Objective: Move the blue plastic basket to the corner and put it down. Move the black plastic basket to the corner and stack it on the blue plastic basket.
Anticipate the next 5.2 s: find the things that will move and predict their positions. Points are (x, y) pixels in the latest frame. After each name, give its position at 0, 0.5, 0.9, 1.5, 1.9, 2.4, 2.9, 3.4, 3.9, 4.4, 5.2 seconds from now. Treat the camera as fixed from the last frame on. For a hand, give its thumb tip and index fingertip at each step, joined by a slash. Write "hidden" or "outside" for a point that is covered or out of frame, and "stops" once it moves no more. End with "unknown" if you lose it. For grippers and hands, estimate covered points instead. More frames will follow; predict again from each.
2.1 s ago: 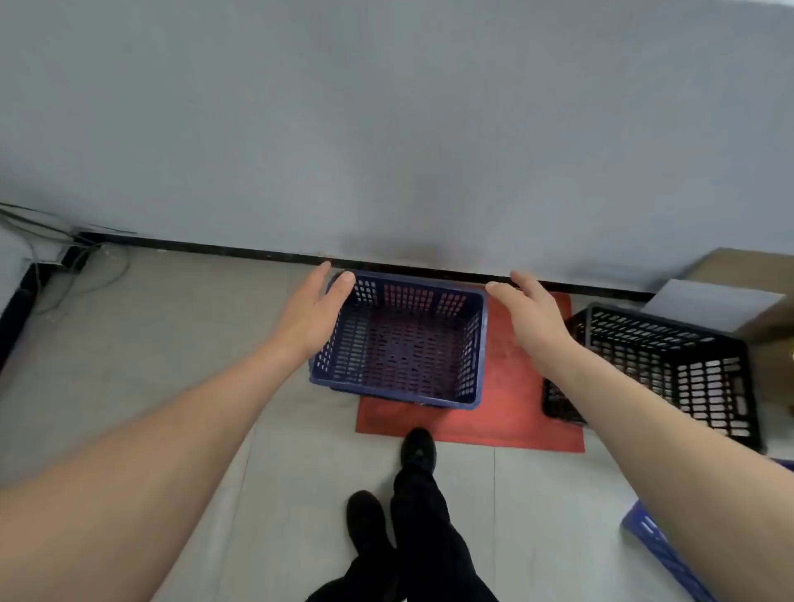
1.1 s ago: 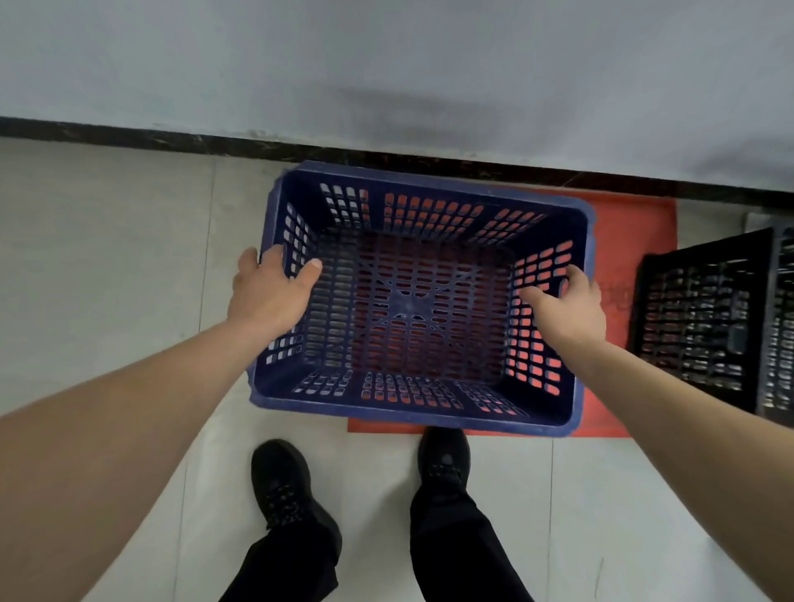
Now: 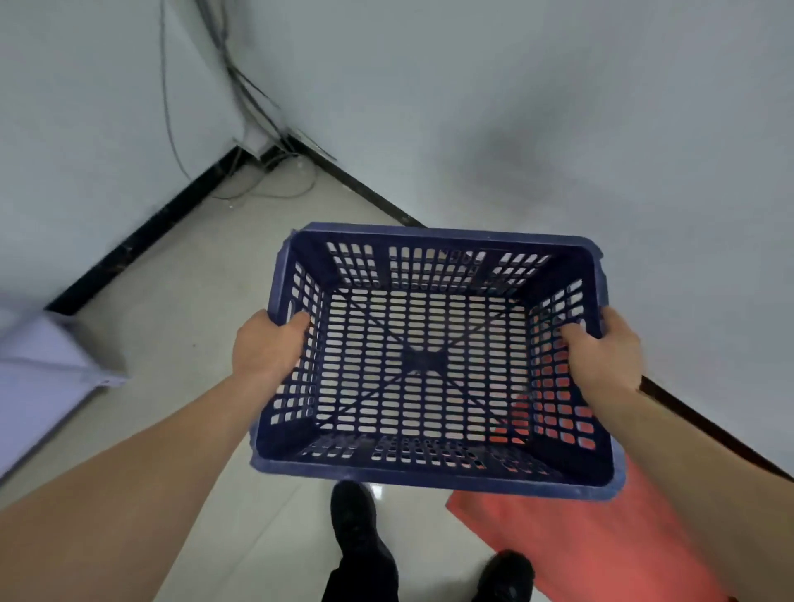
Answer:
dark blue plastic basket: (432, 361) (203, 273) (94, 223) (98, 243) (153, 270) (169, 280) (174, 283) (164, 269) stops
left hand: (302, 313)/(292, 322) (3, 263)/(38, 293) outside outside/(3, 305) (60, 310)/(84, 321) (99, 313)/(87, 336) (113, 323)/(81, 343) (79, 295)/(76, 315) outside outside unknown
right hand: (569, 325)/(572, 322) (334, 163)/(340, 156) (183, 104)/(201, 109) (157, 151)/(179, 139) (198, 200)/(208, 193) (216, 226)/(224, 203) (221, 235)/(229, 203) (179, 230)/(200, 207) (55, 174)/(81, 132) outside unknown

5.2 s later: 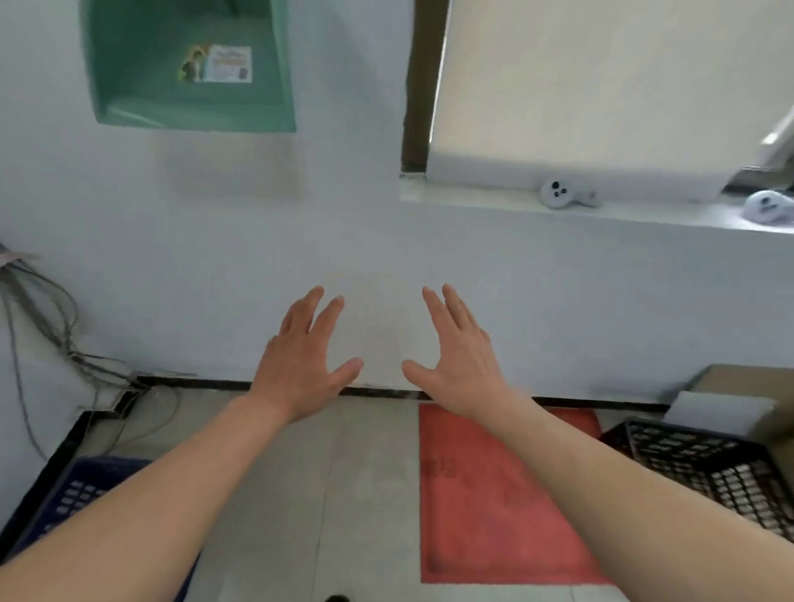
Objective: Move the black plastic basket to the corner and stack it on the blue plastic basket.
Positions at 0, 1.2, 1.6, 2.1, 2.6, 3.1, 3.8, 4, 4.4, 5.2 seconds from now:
black plastic basket: (707, 478) (707, 478) (707, 478) (707, 478) (707, 478) (715, 486) (719, 482) (736, 473) (765, 452) (726, 429)
left hand: (360, 356)/(335, 293) outside outside outside (726, 448)/(696, 418) (675, 466)/(644, 440) (655, 452)/(638, 444) (668, 438)/(647, 427) (683, 409)/(651, 398) (623, 424)/(609, 429)
right hand: (405, 359)/(429, 284) outside outside outside outside (782, 491)/outside outside outside outside outside

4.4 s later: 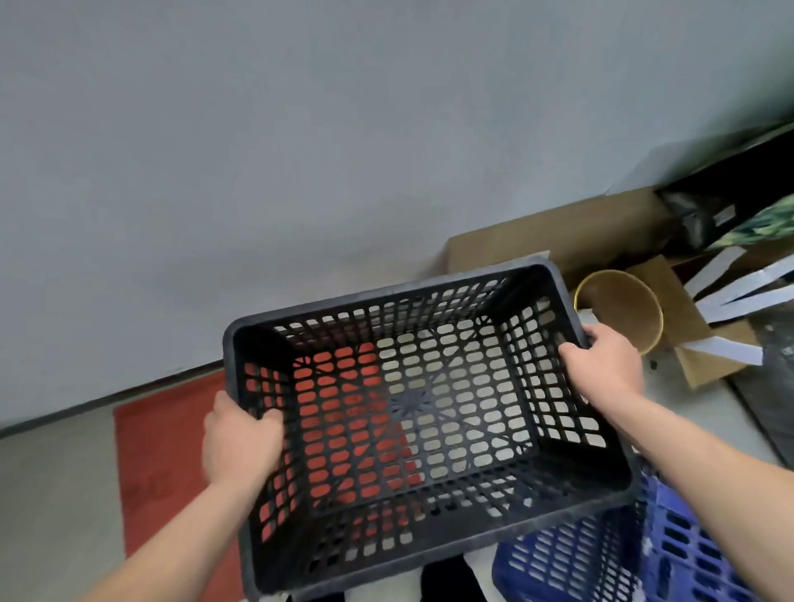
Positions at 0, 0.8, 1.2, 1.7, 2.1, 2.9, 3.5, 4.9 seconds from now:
black plastic basket: (419, 422) (208, 516) outside outside outside outside outside outside
left hand: (274, 408)/(237, 397) outside outside unknown
right hand: (563, 343)/(566, 336) (319, 324)/(332, 340) outside outside unknown

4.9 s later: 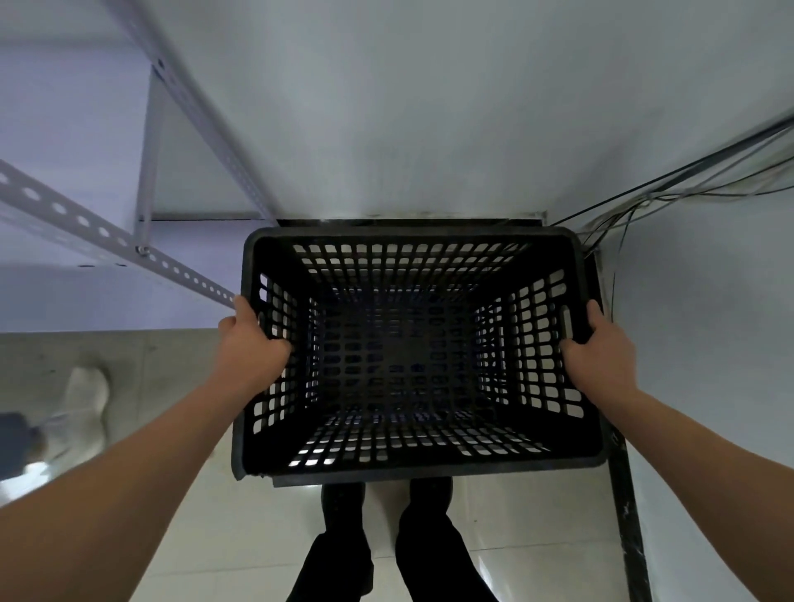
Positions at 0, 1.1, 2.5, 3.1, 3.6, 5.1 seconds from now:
black plastic basket: (414, 353) (416, 356) (420, 346) (416, 340) (418, 342) (404, 397)
left hand: (281, 341)/(259, 309) (253, 368)/(238, 311) (257, 354)/(243, 299) (255, 357)/(231, 302) (258, 360)/(236, 301) (326, 459)/(283, 403)
right hand: (569, 342)/(595, 299) (580, 352)/(586, 302) (581, 343)/(590, 297) (574, 339)/(584, 291) (580, 349)/(592, 302) (499, 447)/(535, 392)

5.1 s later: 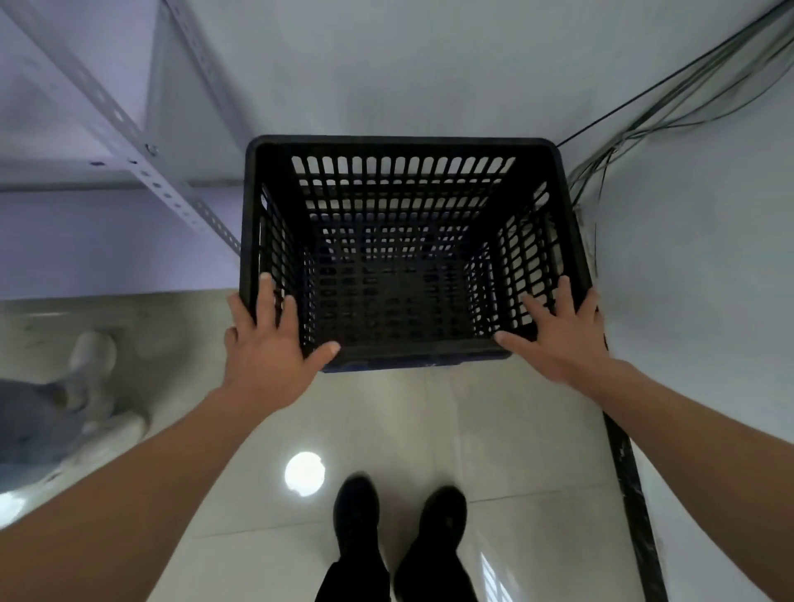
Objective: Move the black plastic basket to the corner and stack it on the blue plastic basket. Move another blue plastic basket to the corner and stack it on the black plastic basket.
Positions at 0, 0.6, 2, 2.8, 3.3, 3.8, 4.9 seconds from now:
black plastic basket: (407, 258) (414, 288) (421, 286) (444, 286) (444, 286) (444, 286) hidden
left hand: (333, 343)/(287, 303) (316, 354)/(291, 353) (358, 356)/(346, 346) (353, 401)/(368, 339) (411, 441)/(409, 360) outside unknown
right hand: (496, 331)/(528, 291) (512, 348)/(534, 344) (450, 383)/(456, 361) (474, 417)/(466, 342) (516, 437)/(532, 348) outside unknown

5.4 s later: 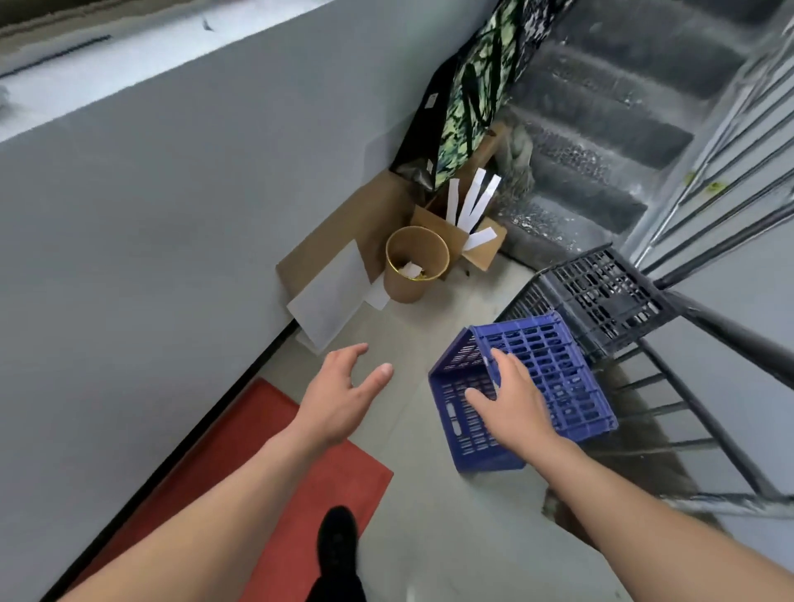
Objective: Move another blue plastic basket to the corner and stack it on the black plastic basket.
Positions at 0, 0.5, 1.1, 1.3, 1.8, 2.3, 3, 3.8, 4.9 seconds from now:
bright blue plastic basket: (521, 391) (521, 391) (526, 392) (524, 392) (462, 388) (419, 382) (430, 391) (427, 394) (336, 398)
left hand: (388, 361)/(365, 339) (442, 333)/(421, 326) (436, 357)/(418, 354) (429, 365)/(411, 363) (400, 374)/(380, 375) (362, 397)/(346, 396) (380, 387)/(355, 380) (367, 392)/(349, 384) (192, 470)/(173, 478)
right hand: (467, 386)/(494, 345) (491, 375)/(503, 347) (492, 383)/(493, 366) (492, 381)/(491, 366) (483, 357)/(486, 344) (475, 351)/(475, 346) (472, 362)/(491, 343) (472, 355)/(492, 341) (405, 282)/(412, 283)

